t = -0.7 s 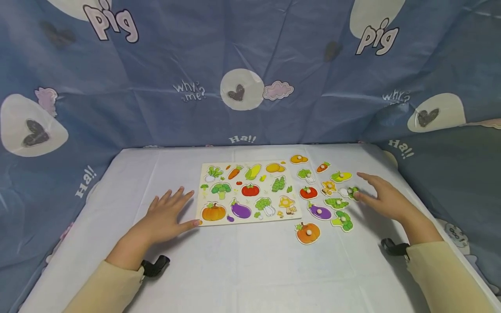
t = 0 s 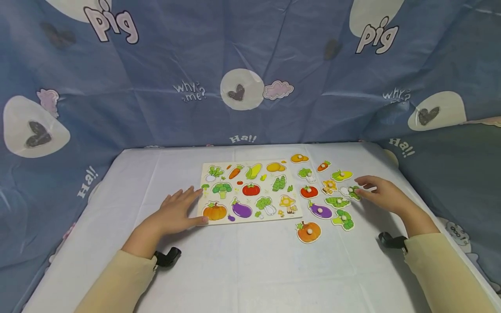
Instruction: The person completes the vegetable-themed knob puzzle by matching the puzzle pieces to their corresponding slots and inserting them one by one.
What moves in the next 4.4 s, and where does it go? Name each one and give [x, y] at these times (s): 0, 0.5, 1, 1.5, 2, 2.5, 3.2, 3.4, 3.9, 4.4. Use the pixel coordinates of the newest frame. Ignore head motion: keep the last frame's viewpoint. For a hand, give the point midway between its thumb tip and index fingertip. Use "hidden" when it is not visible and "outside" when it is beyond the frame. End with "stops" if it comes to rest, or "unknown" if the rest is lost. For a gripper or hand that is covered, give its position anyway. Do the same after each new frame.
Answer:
white radish puzzle piece: [350, 192] [350, 192] [350, 192] [349, 193] [348, 192] [348, 191] [341, 188] [337, 187] [321, 183] [297, 178]
right hand: [349, 186] [346, 188] [345, 190] [343, 191] [342, 191] [343, 190] [336, 187] [332, 186] [316, 181] [291, 177]

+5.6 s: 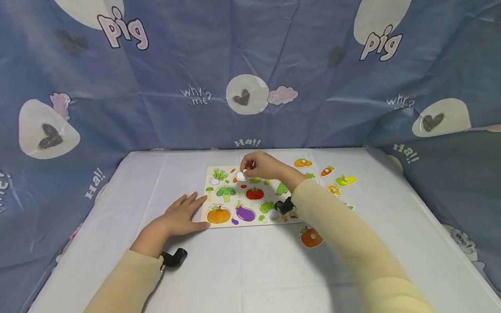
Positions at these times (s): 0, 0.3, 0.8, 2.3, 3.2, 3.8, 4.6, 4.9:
white radish puzzle piece: [243, 176] [229, 177] [220, 180] stops
right hand: [239, 174] [225, 177] [216, 179] [210, 177] [227, 171] [254, 175] [291, 184] [300, 189]

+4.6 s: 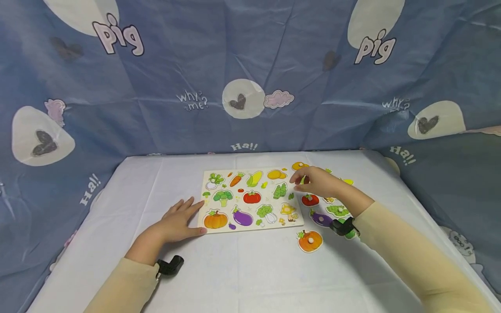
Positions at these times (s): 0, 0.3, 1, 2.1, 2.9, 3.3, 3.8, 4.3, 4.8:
red tomato puzzle piece: [310, 200] [310, 200] [310, 200] [309, 200] [308, 196] [296, 191] [272, 189] [256, 193] [251, 196]
right hand: [288, 187] [297, 192] [302, 197] [303, 201] [301, 197] [290, 191] [266, 189] [250, 193] [245, 195]

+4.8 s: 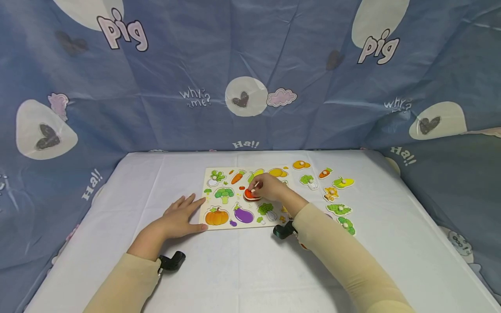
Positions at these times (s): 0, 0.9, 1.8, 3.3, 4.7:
right hand: [246, 193] [246, 195] [250, 190] [300, 215] [306, 241]

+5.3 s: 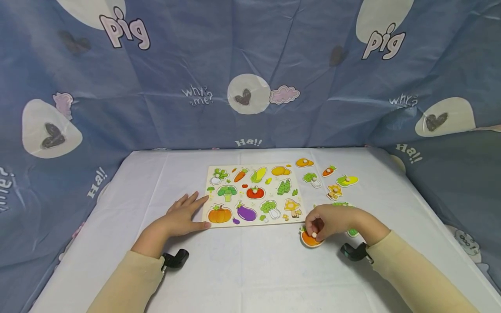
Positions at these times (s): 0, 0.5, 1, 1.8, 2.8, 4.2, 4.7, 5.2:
orange pumpkin puzzle piece: [312, 236] [309, 220] [288, 204] [245, 203] [221, 211] stops
right hand: [310, 239] [306, 224] [284, 208] [241, 206] [216, 213] [213, 216] [221, 208] [244, 201]

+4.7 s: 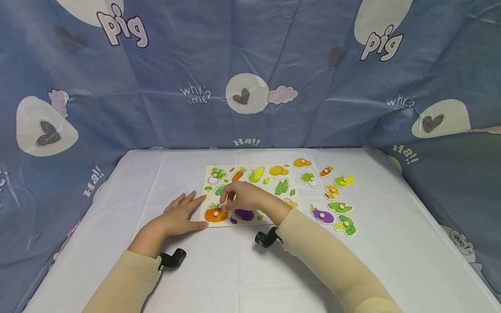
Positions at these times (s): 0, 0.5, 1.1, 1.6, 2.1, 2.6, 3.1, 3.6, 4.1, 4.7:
right hand: [218, 207] [242, 200] [277, 200] [299, 204] [312, 210] [314, 214] [315, 218] [315, 219] [315, 218] [311, 215]

